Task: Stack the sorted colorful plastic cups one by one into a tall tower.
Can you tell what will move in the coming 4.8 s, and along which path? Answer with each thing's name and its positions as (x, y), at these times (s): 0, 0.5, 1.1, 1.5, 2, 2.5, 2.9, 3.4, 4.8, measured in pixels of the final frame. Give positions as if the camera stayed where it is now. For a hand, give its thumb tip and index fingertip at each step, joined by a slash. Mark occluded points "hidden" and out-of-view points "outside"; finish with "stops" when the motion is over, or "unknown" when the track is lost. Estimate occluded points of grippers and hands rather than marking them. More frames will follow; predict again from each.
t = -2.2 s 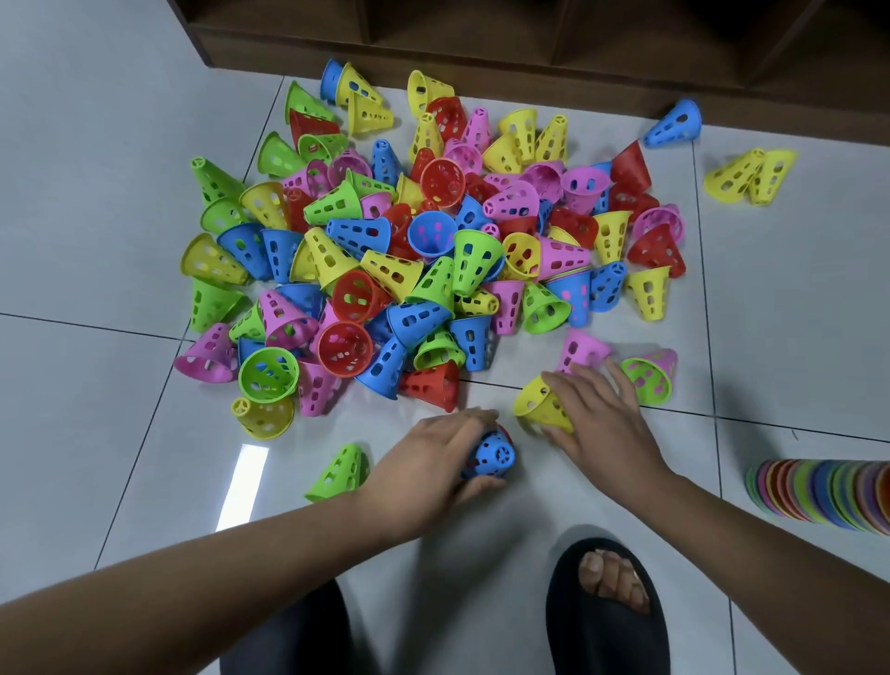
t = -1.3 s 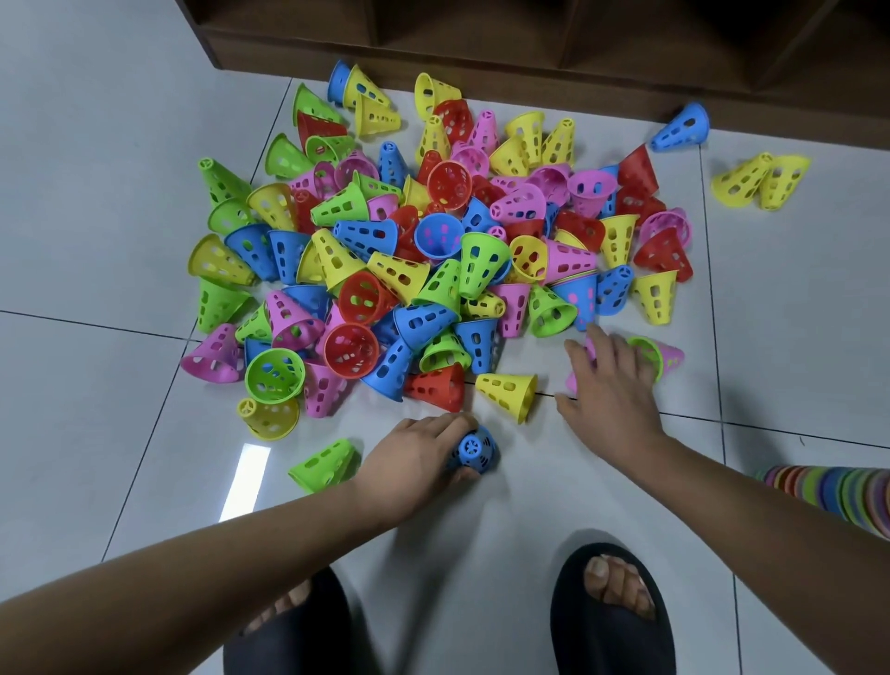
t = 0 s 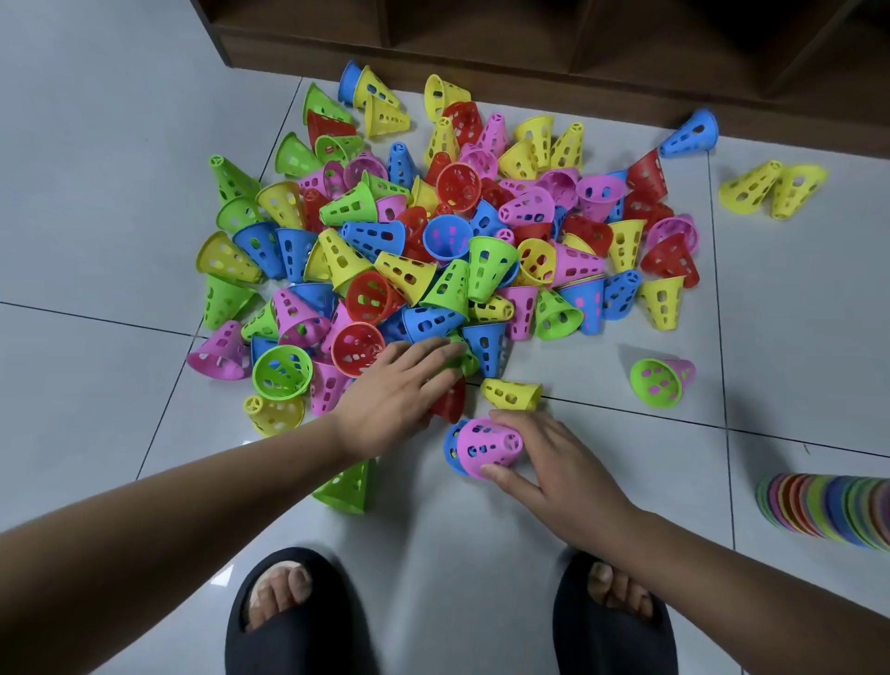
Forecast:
red perforated cone cup: (448, 401) (442, 404) (500, 457) (504, 473) (479, 460) hidden hidden hidden hidden
yellow perforated cone cup: (512, 395) (512, 395) (512, 395) (553, 394) (504, 431) (487, 445) (486, 447) hidden hidden
green perforated cone cup: (345, 487) (345, 487) (345, 487) (345, 487) (354, 477) (359, 472) (443, 420) (511, 451) (484, 451)
nested pink and green cone cups: (661, 380) (661, 380) (661, 380) (661, 380) (661, 380) (661, 380) (661, 380) (672, 379) (498, 392)
blue perforated cone cup: (397, 382) (397, 382) (397, 382) (397, 382) (397, 382) (397, 382) (397, 382) (397, 382) (396, 422)
left hand: (425, 417)/(454, 366) (447, 431)/(447, 365) (480, 474)/(501, 446) (503, 486)/(509, 449) (406, 463)/(394, 420) (375, 490)/(361, 443) (456, 436)/(446, 383) (504, 467)/(514, 431) (392, 457)/(402, 414)
right hand: (488, 464)/(493, 422) (510, 451)/(511, 419) (550, 433)/(539, 387) (553, 413)/(554, 405) (524, 417)/(514, 401) (516, 439)/(522, 432) (555, 425)/(551, 414) (671, 359)/(674, 363) (484, 415)/(500, 366)

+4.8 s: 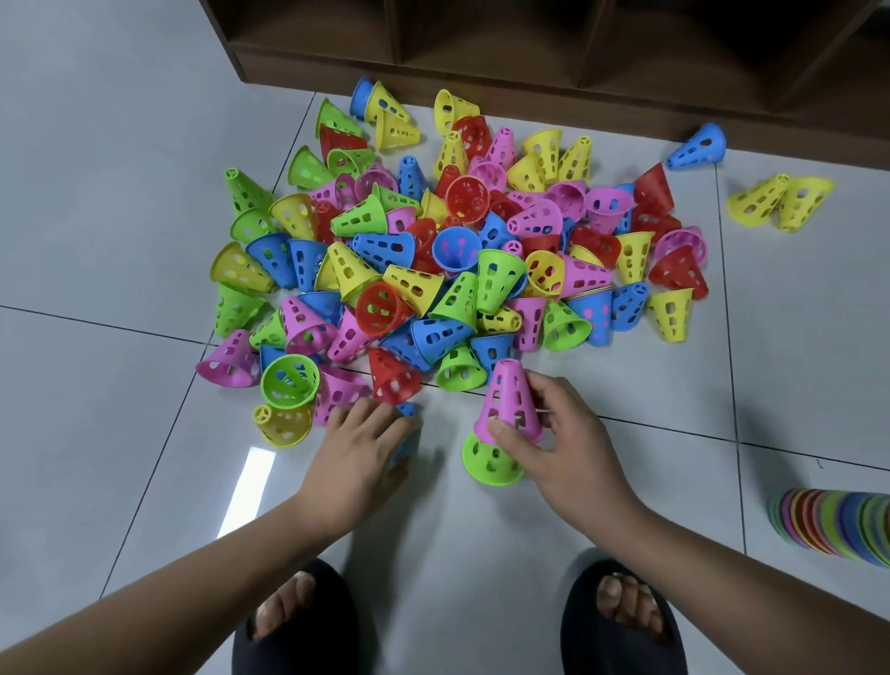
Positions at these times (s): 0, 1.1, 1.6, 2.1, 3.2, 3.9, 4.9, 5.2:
nested pink and green cone cups: (508, 404) (474, 463) hidden hidden hidden hidden hidden hidden
blue perforated cone cup: (405, 431) (455, 423) (459, 452) (459, 452) (459, 452) hidden hidden hidden
blue perforated cone cup: (492, 351) (492, 351) (491, 360) (494, 400) (524, 438) (462, 467) (462, 474) hidden
green perforated cone cup: (289, 381) (289, 381) (289, 381) (290, 380) (296, 400) (399, 411) (486, 432) (469, 474)
yellow perforated cone cup: (284, 425) (284, 425) (284, 425) (286, 420) (303, 444) (384, 462) (387, 410) (443, 430)
left hand: (400, 466)/(410, 424) (473, 439)/(460, 374) (440, 453)/(436, 396) (300, 417)/(282, 374) (291, 440)/(288, 423) (374, 456)/(378, 427) (391, 406)/(367, 362) (445, 429)/(428, 393)
right hand: (493, 426)/(508, 378) (489, 456)/(490, 436) (509, 377)/(494, 351) (525, 413)/(520, 411) (510, 459)/(521, 424) (463, 481)/(456, 442) (491, 441)/(500, 416) (472, 486)/(474, 456)

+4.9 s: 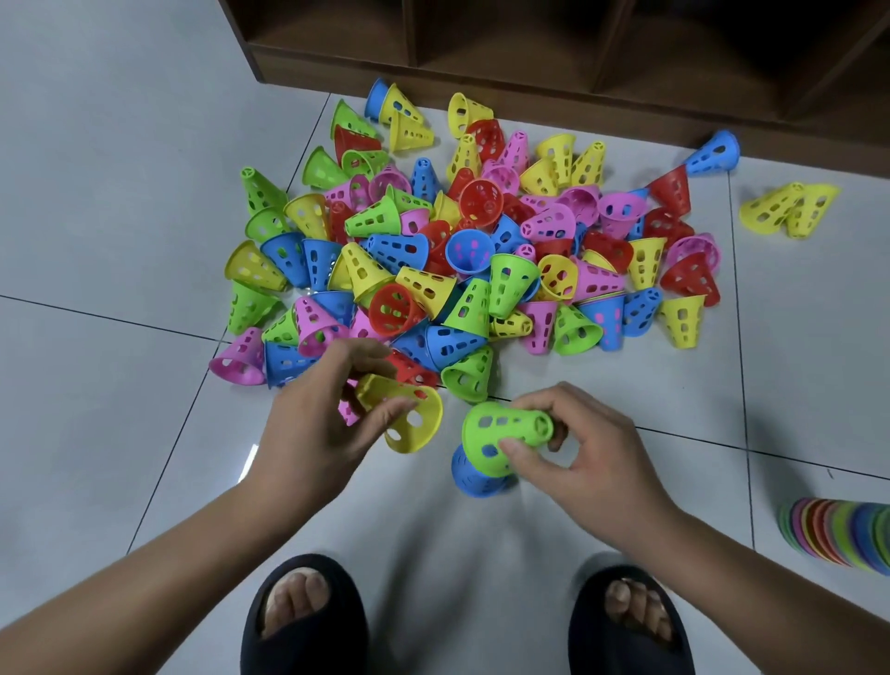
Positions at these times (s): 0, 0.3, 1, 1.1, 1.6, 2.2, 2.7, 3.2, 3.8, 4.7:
green perforated cone cup: (501, 434) (481, 476) hidden hidden hidden hidden hidden hidden hidden hidden
yellow perforated cone cup: (403, 411) (459, 432) (460, 444) (454, 443) (454, 443) (454, 443) (454, 443) hidden hidden hidden
pink perforated cone cup: (349, 408) (349, 408) (349, 408) (349, 408) (358, 394) (373, 406) (417, 421) (476, 448) (495, 456) (451, 446)
green perforated cone cup: (574, 331) (574, 331) (574, 331) (574, 331) (563, 334) (561, 384) (532, 392) (507, 399) (517, 425) (491, 419)
left hand: (408, 406)/(385, 363) (461, 431)/(445, 394) (476, 462)/(465, 420) (457, 442)/(444, 399) (378, 405)/(372, 367) (395, 427)/(378, 390) (426, 444)/(428, 370) (458, 476)/(481, 390) (481, 487)/(491, 431) (449, 472)/(460, 421)
right hand: (506, 444)/(516, 419) (484, 489)/(487, 458) (515, 429)/(502, 404) (533, 393)/(523, 362) (558, 361)/(563, 308) (572, 380)/(564, 360) (557, 389)/(534, 363) (531, 418)/(518, 376) (507, 425)/(492, 421) (481, 422)/(491, 388)

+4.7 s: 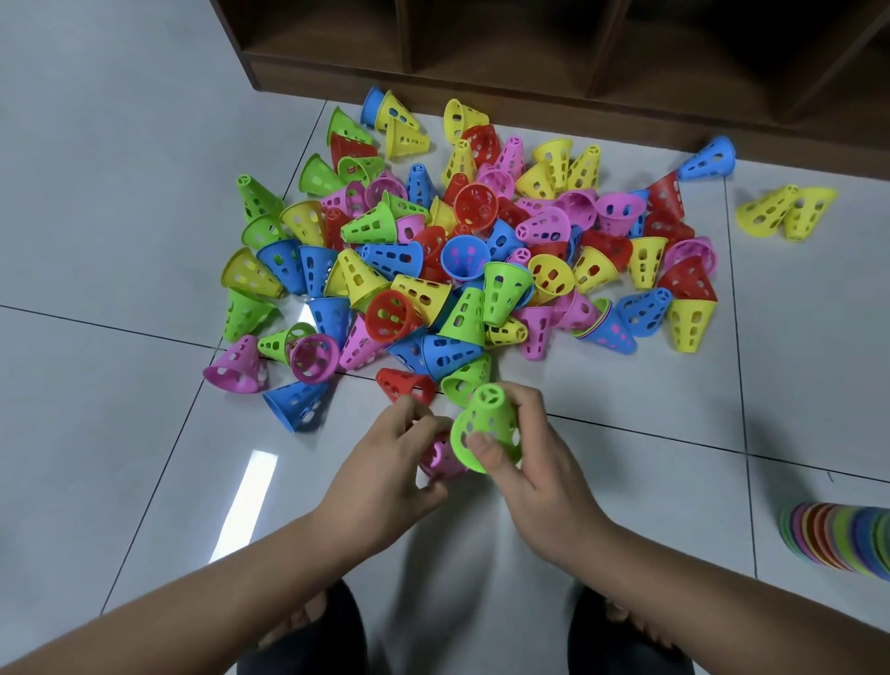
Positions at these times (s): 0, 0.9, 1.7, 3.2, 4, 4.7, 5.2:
green perforated cone cup: (487, 426) (450, 444) (450, 444) hidden hidden hidden hidden
blue perforated cone cup: (298, 404) (303, 392) (291, 404) (428, 453) hidden hidden hidden
green perforated cone cup: (467, 379) (462, 387) (488, 406) (464, 423) (449, 453) stops
red perforated cone cup: (405, 385) (405, 385) (405, 385) (405, 385) (363, 392) (353, 432) (355, 388)
green perforated cone cup: (464, 317) (464, 317) (464, 317) (464, 317) (464, 317) (466, 382) (478, 396)
left hand: (445, 480)/(456, 428) (319, 407)/(310, 373) (317, 420)/(288, 351) (456, 467)/(456, 421) (375, 439)/(382, 385) (373, 442)/(361, 408) (392, 399)/(374, 362)
right hand: (476, 430)/(486, 395) (461, 383)/(460, 350) (462, 414)/(460, 368) (448, 435)/(451, 358) (480, 401)/(474, 356) (479, 416)/(500, 372) (488, 404)/(485, 373)

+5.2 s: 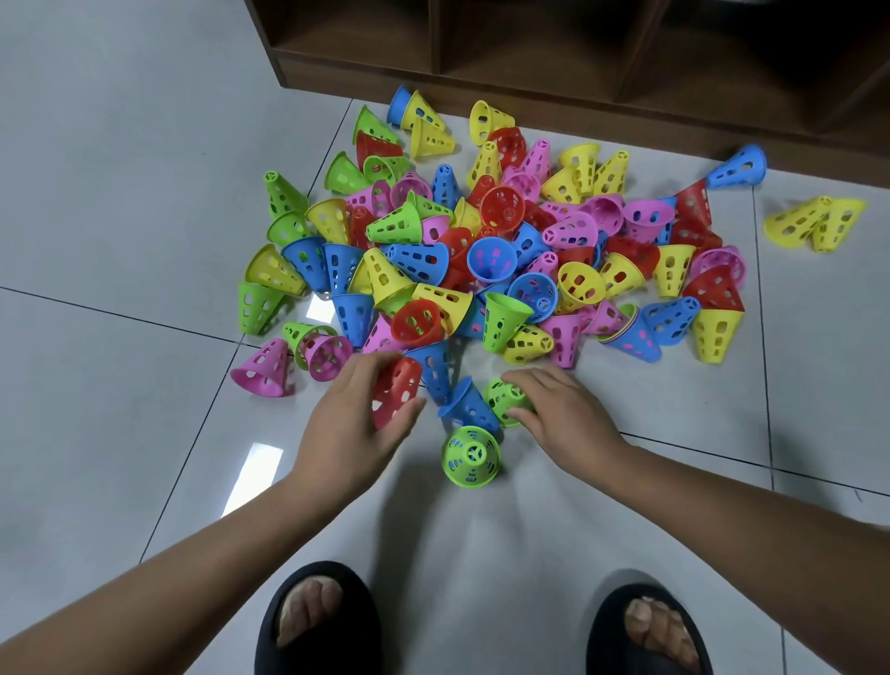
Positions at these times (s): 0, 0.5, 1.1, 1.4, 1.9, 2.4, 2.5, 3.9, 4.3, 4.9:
red perforated cone cup: (395, 390) (473, 461) hidden hidden hidden hidden hidden hidden hidden hidden
green perforated cone cup: (506, 401) (542, 372) (467, 458) (473, 457) (473, 457) (473, 457) (473, 457) hidden hidden hidden
pink perforated cone cup: (263, 369) (263, 369) (263, 369) (263, 369) (269, 364) (286, 395) (298, 400) (483, 466) (476, 461) hidden
yellow perforated cone cup: (530, 344) (530, 344) (530, 344) (530, 344) (547, 361) (523, 386) (523, 386) (549, 421) (523, 412) (470, 466)
left hand: (420, 401)/(402, 363) (487, 475)/(488, 439) (409, 476)/(429, 423) (339, 416)/(326, 366) (292, 409)/(280, 351) (310, 409)/(293, 381) (320, 419)/(300, 388) (489, 481)/(496, 448) (483, 483)/(486, 434) (429, 418)/(453, 388)
right hand: (512, 409)/(509, 377) (559, 371)/(569, 333) (473, 468)/(459, 430) (516, 398)/(518, 358) (561, 396)/(566, 347) (513, 406)/(525, 365) (508, 408)/(522, 373) (533, 419)/(539, 401) (521, 386)/(519, 378) (479, 491)/(450, 428)

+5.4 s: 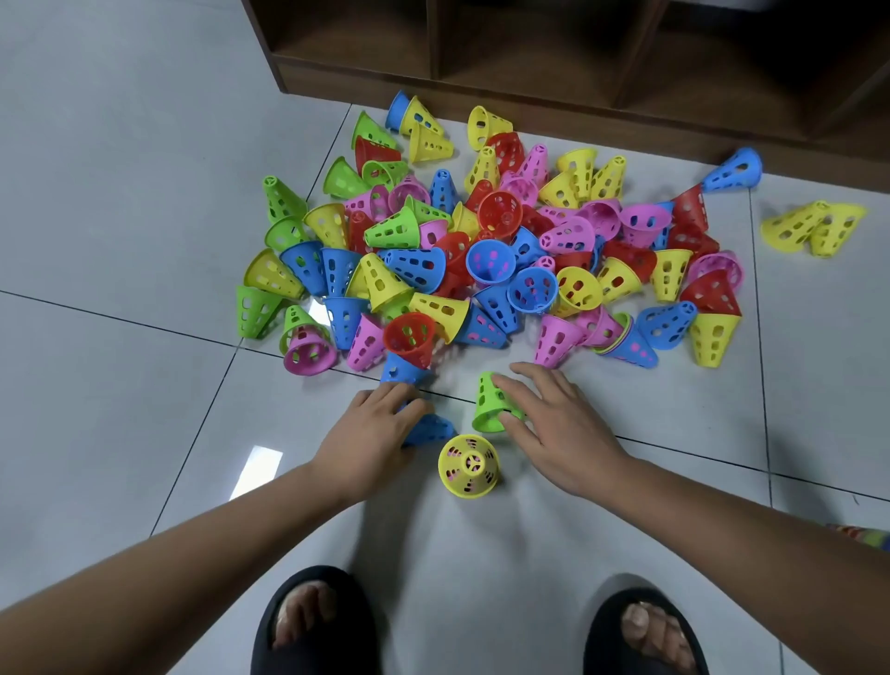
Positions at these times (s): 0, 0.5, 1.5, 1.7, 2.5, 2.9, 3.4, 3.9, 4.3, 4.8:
blue perforated cone cup: (428, 429) (399, 429) (477, 456) (482, 442) (485, 424) (485, 424) (485, 424) hidden hidden hidden
green perforated cone cup: (494, 405) (461, 389) (461, 389) (461, 389) (472, 390) (464, 383) (451, 357) (496, 436) (486, 445) (486, 445)
pink perforated cone cup: (558, 340) (558, 340) (550, 343) (549, 340) (552, 363) (516, 392) (488, 442) (462, 442) hidden hidden
blue perforated cone cup: (533, 290) (533, 290) (533, 290) (533, 290) (533, 290) (533, 290) (533, 290) (533, 290) (613, 356) (622, 375)
left hand: (408, 456)/(426, 415) (398, 457)/(397, 418) (482, 477)/(483, 428) (478, 463)/(496, 411) (480, 378)/(453, 382) (478, 390)/(448, 363) (455, 367)/(435, 333) (505, 449)/(503, 403) (493, 460)/(487, 398) (400, 424)/(396, 371)
right hand: (506, 412)/(500, 380) (502, 429)/(497, 382) (544, 372)/(541, 337) (556, 367)/(542, 324) (575, 378)/(558, 357) (515, 392)/(510, 362) (488, 449)/(483, 410) (548, 436)/(531, 405) (570, 406)/(569, 359) (613, 422)/(607, 372)

